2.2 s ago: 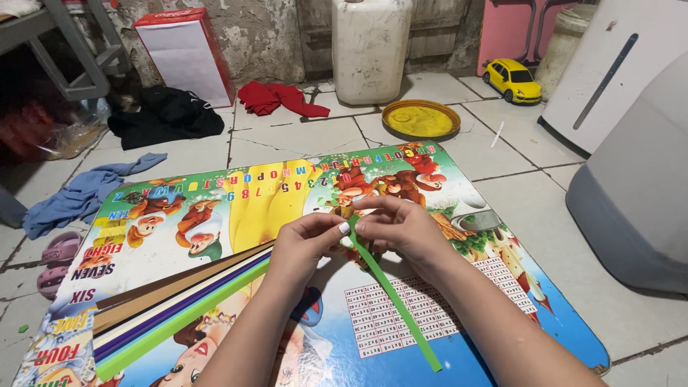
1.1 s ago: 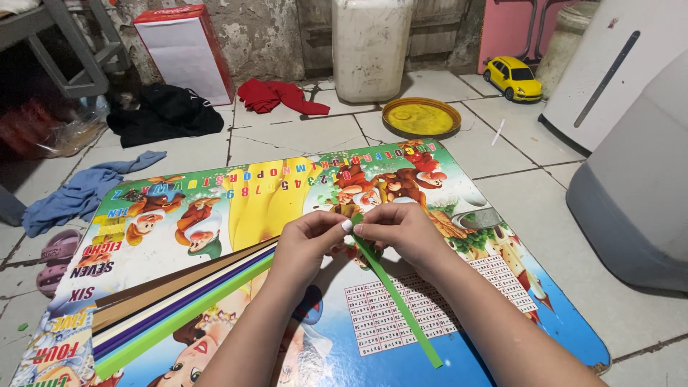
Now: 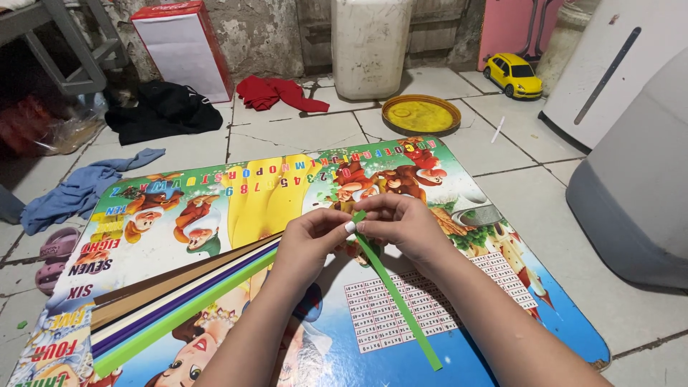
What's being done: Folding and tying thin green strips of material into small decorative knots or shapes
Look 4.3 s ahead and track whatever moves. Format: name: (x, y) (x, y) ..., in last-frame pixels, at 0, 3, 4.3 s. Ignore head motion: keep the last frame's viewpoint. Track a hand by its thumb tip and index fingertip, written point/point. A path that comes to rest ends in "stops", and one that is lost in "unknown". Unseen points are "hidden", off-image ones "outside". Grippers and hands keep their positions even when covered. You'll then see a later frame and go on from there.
right hand: (360, 229)/(359, 205) (554, 343)/(511, 325) (361, 228)/(361, 220)

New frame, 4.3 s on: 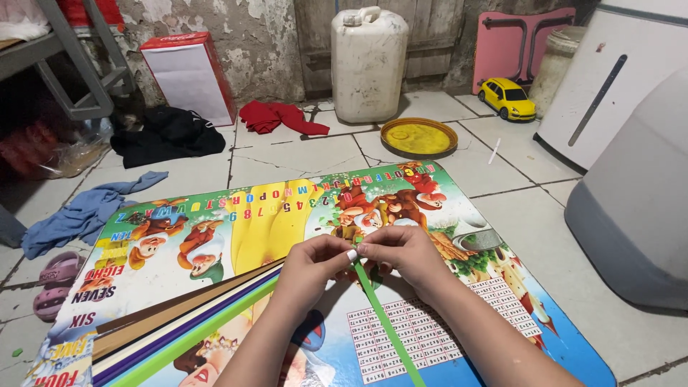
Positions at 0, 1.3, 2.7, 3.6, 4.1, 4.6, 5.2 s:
green paper strip: (382, 317) (386, 312) (390, 315) (361, 321) (388, 318) (393, 314) (393, 320)
right hand: (361, 252)/(362, 244) (360, 257)/(359, 252) (359, 258)/(358, 235) (363, 261)/(364, 259) (370, 244)/(374, 216) (361, 255)/(359, 248) (366, 251)/(365, 251)

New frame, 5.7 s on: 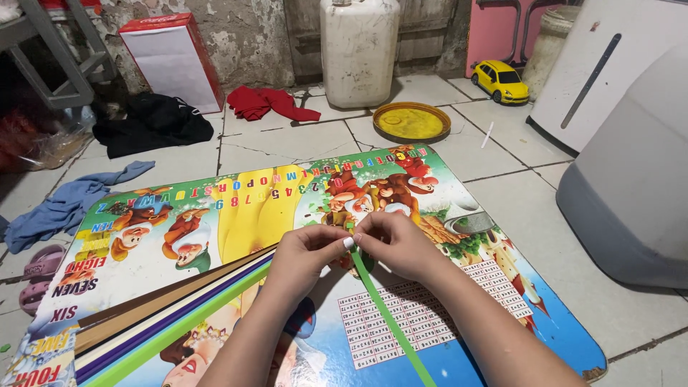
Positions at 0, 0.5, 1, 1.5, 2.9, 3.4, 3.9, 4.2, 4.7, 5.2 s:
green paper strip: (385, 312) (385, 307) (376, 291) (390, 289) (384, 303) (386, 291) (364, 304) (369, 304) (376, 306) (380, 308)
left hand: (349, 247)/(346, 238) (340, 240)/(341, 235) (339, 237)/(341, 232) (338, 237)/(343, 238) (345, 244)/(335, 236) (345, 231)/(348, 233) (346, 240)/(344, 240) (350, 242)/(348, 232) (354, 250)/(352, 235) (353, 253)/(352, 241)
right hand: (358, 240)/(358, 243) (356, 248)/(347, 241) (348, 240)/(348, 226) (356, 242)/(350, 235) (353, 258)/(350, 252) (352, 247)/(349, 238) (352, 247)/(349, 242) (356, 246)/(357, 247) stops

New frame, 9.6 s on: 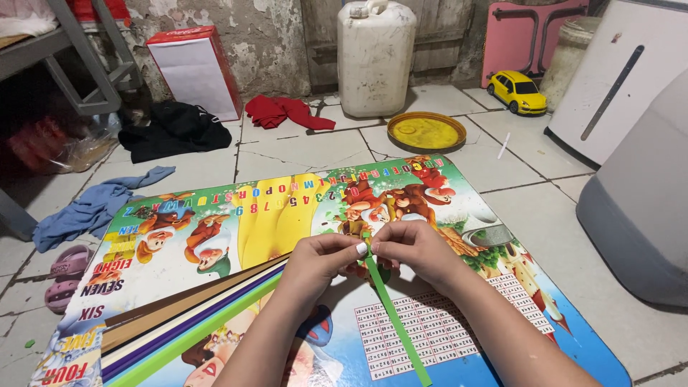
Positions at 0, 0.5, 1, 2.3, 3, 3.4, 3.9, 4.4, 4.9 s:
green paper strip: (392, 314) (390, 300) (398, 308) (406, 290) (386, 293) (358, 298) (387, 301) stops

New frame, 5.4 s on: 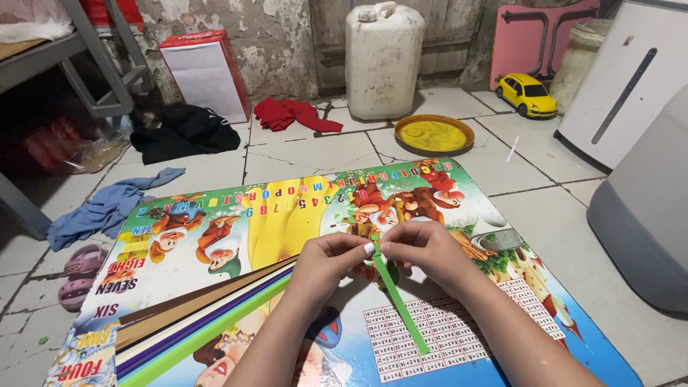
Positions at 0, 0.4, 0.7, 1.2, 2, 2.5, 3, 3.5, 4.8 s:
green paper strip: (396, 298) (401, 277) (401, 263) (401, 280) (395, 280) (382, 292) (392, 289) (391, 285) (390, 273)

